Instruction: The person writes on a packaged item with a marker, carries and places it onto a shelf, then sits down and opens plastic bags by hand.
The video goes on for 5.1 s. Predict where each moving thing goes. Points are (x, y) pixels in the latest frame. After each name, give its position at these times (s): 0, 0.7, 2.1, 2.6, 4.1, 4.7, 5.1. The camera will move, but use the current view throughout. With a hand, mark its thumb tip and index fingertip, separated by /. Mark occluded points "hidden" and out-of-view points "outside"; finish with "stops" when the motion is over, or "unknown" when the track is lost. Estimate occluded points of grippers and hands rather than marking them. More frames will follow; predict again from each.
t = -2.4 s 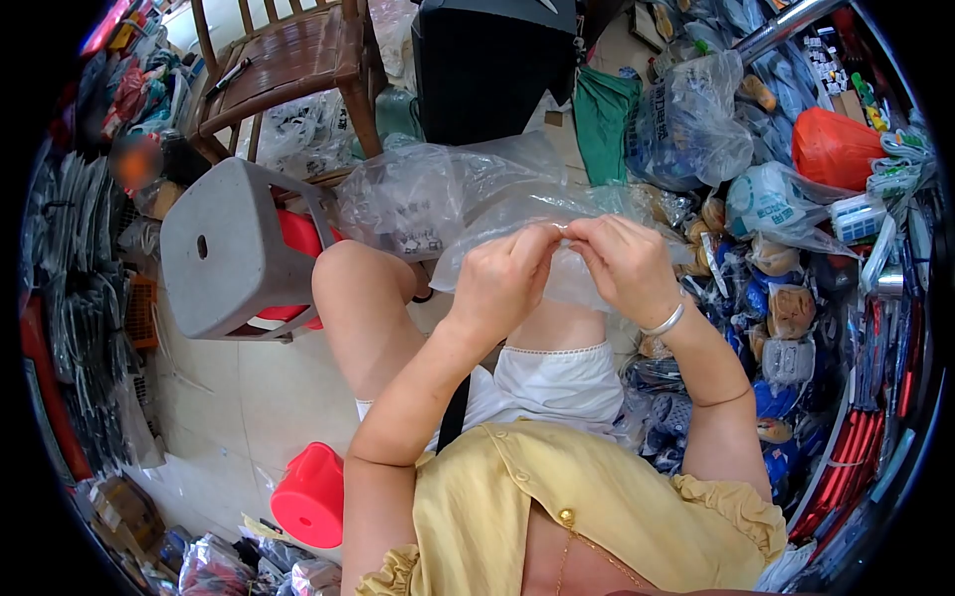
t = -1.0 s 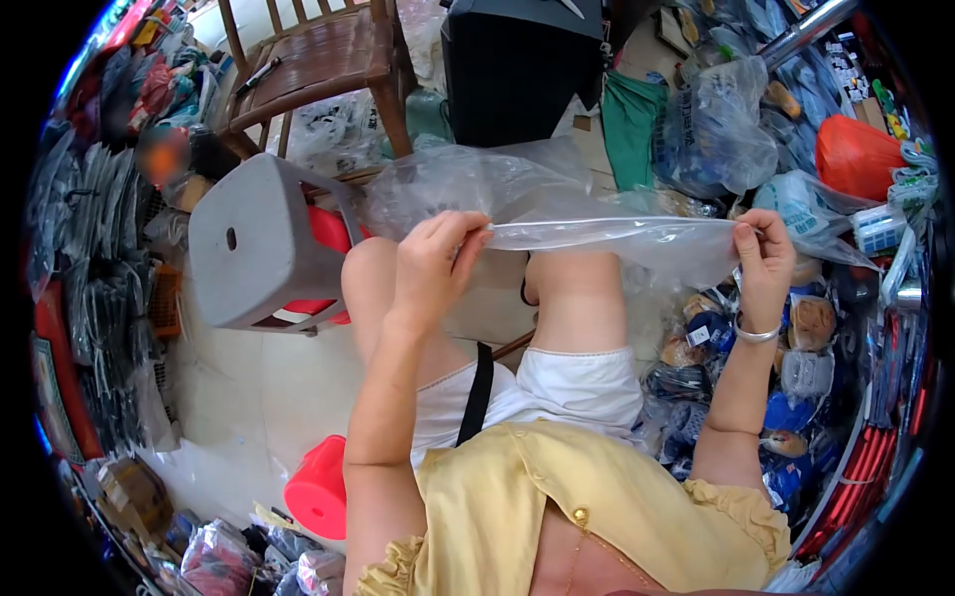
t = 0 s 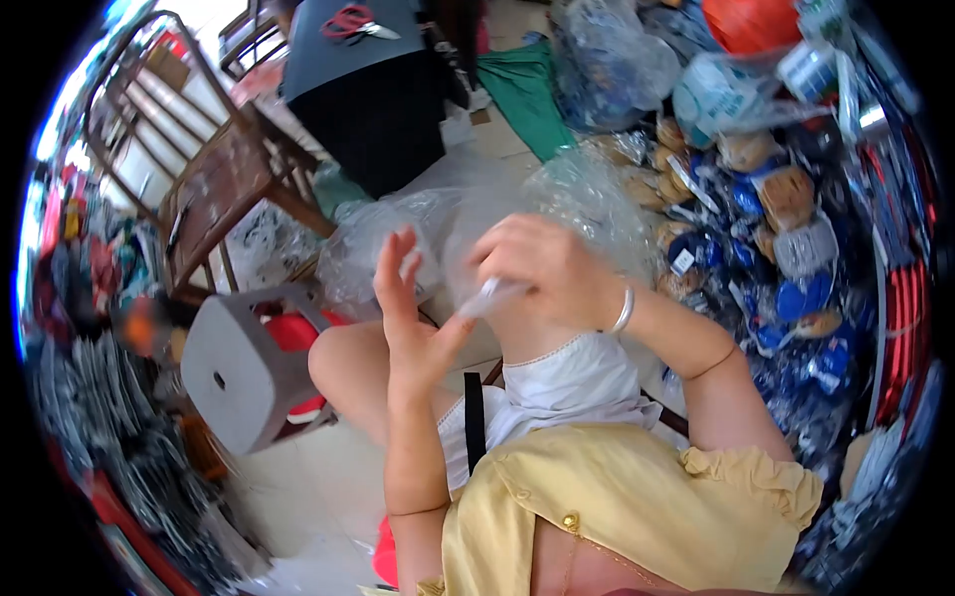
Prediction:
frosted zip-top plastic bag: (485, 253) (326, 247) (395, 198) (341, 253) (349, 296) (382, 290) (375, 279)
crumpled clear plastic bag: (380, 246) (380, 246) (380, 246) (380, 246) (380, 246) (389, 234) (401, 253)
left hand: (462, 288)/(414, 241) (274, 286)/(267, 288) (351, 269)/(341, 244) (299, 341)/(302, 301) (291, 335)/(291, 326) (359, 335)/(364, 341) (354, 326)/(357, 334)
right hand: (495, 293)/(495, 274) (606, 238)/(617, 248) (496, 183)/(500, 143) (442, 153)/(444, 142) (376, 332)/(362, 322) (383, 208)/(383, 207) (393, 242)/(392, 238)

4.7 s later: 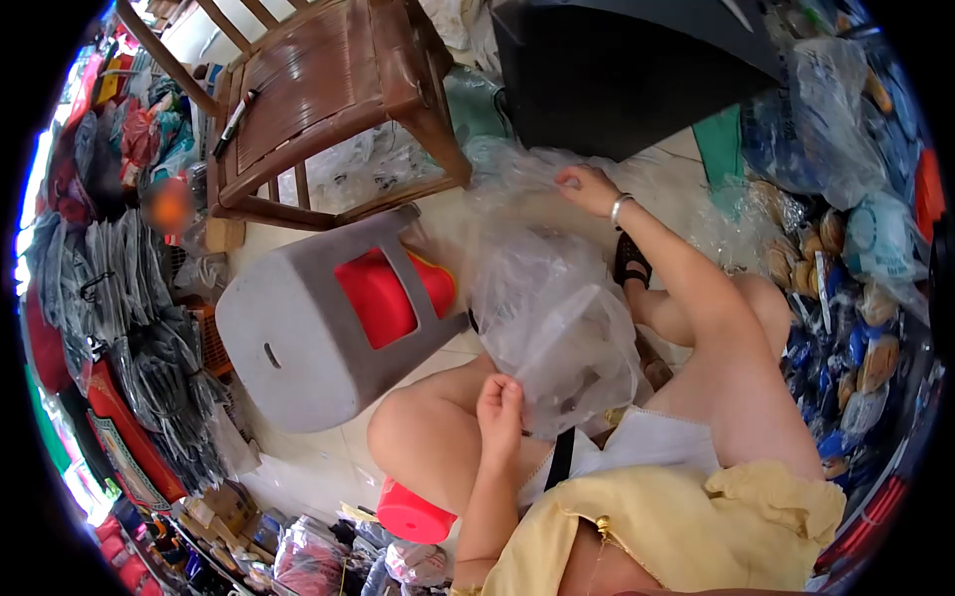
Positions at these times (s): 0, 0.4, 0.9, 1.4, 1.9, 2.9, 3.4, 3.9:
frosted zip-top plastic bag: (555, 331) (544, 304) (577, 403) (591, 424) (582, 428) (618, 481) (615, 459) (595, 470)
crumpled clear plastic bag: (522, 186) (518, 202) (500, 254) (483, 292) (486, 290) (554, 246) (577, 242) (574, 253)
left hand: (511, 382)/(513, 387) (506, 367)/(505, 374) (532, 392)/(520, 371) (479, 424)/(490, 403) (483, 433)/(488, 433) (544, 477)/(539, 468) (521, 477)/(525, 468) (519, 480)/(525, 475)
right hand: (561, 188)/(559, 183) (538, 212)/(535, 204) (591, 338)/(588, 343) (689, 379)/(700, 349) (628, 393)/(633, 363) (536, 518)/(523, 505) (587, 471)/(592, 471) (601, 439)/(597, 395)

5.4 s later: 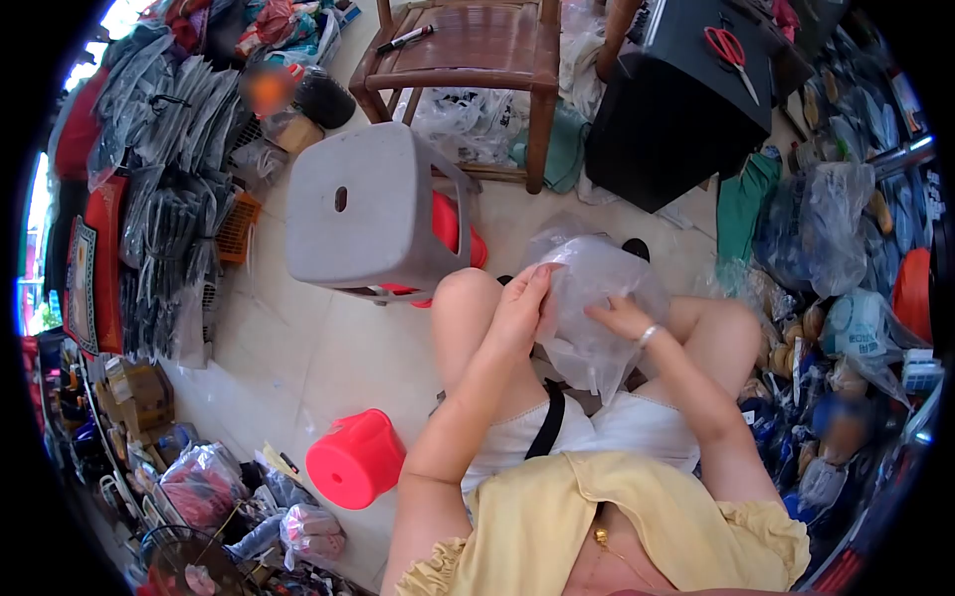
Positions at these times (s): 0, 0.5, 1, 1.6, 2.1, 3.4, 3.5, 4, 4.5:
frosted zip-top plastic bag: (594, 310) (542, 228) (520, 222) (522, 223) (528, 228) (631, 383) stops
crumpled clear plastic bag: (560, 241) (497, 183) (474, 161) (475, 159) hidden hidden hidden hidden hidden
clear zip-top plastic bag: (460, 122) (460, 122) (460, 122) (445, 129) (481, 151) (678, 251) (671, 249) (450, 168) (497, 175)
clear printed bag with white handles: (489, 127) (489, 127) (489, 127) (461, 145) (516, 175) (640, 307) (637, 301) (657, 255) (660, 258)
left hand: (545, 267)/(566, 267) (547, 211)/(571, 208) (482, 181)/(507, 183) (477, 191)/(495, 189) (480, 214)/(492, 206) (624, 245)/(643, 228) (614, 231)/(628, 219) (407, 191)/(406, 180) (453, 210)/(458, 192)
right hand: (591, 310)/(596, 304) (493, 150)/(494, 151) (482, 151)/(481, 149) (477, 131)/(476, 136) (563, 172)/(573, 153) (744, 305)/(742, 279) (725, 286)/(720, 244) (723, 222)/(732, 197) (713, 221)/(717, 190)

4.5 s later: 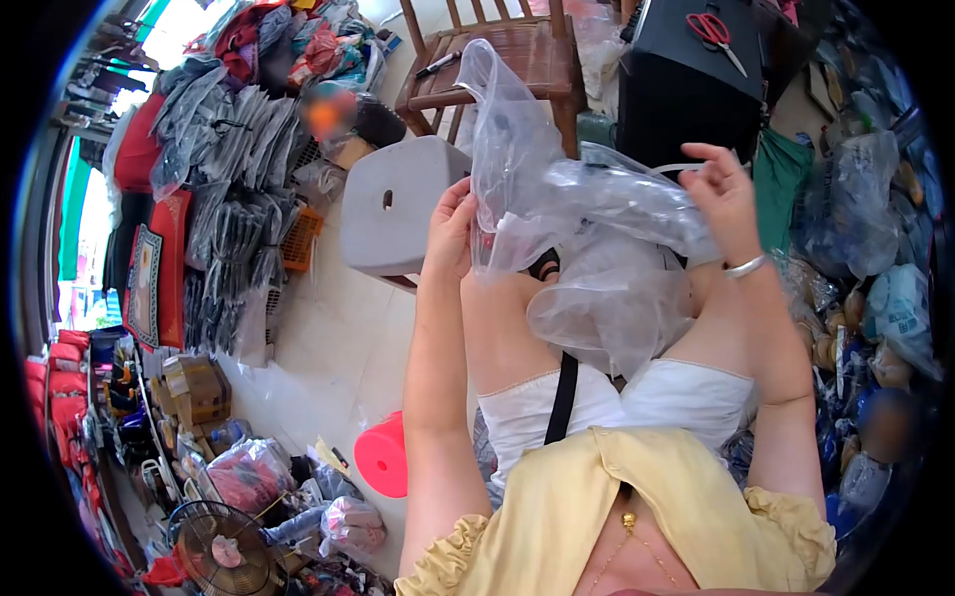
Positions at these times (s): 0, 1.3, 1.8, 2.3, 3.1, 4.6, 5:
clear zip-top plastic bag: (507, 164) (575, 208) (527, 152) (527, 138) (583, 139) (479, 210) (458, 233)
clear printed bag with white handles: (630, 206) (611, 199) stops
left hand: (473, 193)/(478, 181) (565, 262)/(572, 236) (523, 197)/(512, 171) (572, 232)/(570, 208) (547, 188)/(560, 186) (610, 229)/(610, 217) (605, 247)/(598, 239)
right hand: (683, 173)/(683, 147) (610, 244)/(614, 230) (561, 280)/(570, 239) (580, 234)/(593, 228) (690, 253)/(701, 251) (629, 228)/(638, 223) (621, 248)/(634, 242)

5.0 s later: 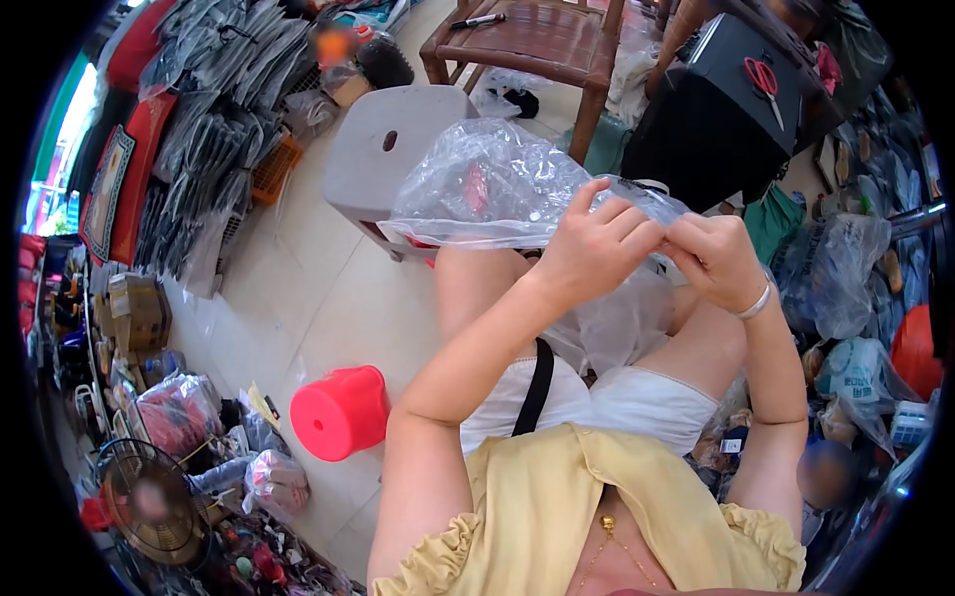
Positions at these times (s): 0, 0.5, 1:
clear zip-top plastic bag: (500, 186) (503, 192) (544, 147)
left hand: (647, 243)/(646, 233) (643, 249)/(648, 238) (647, 257)/(641, 257)
right hand: (666, 248)/(680, 246) (665, 258)/(676, 255) (676, 275)/(690, 274)

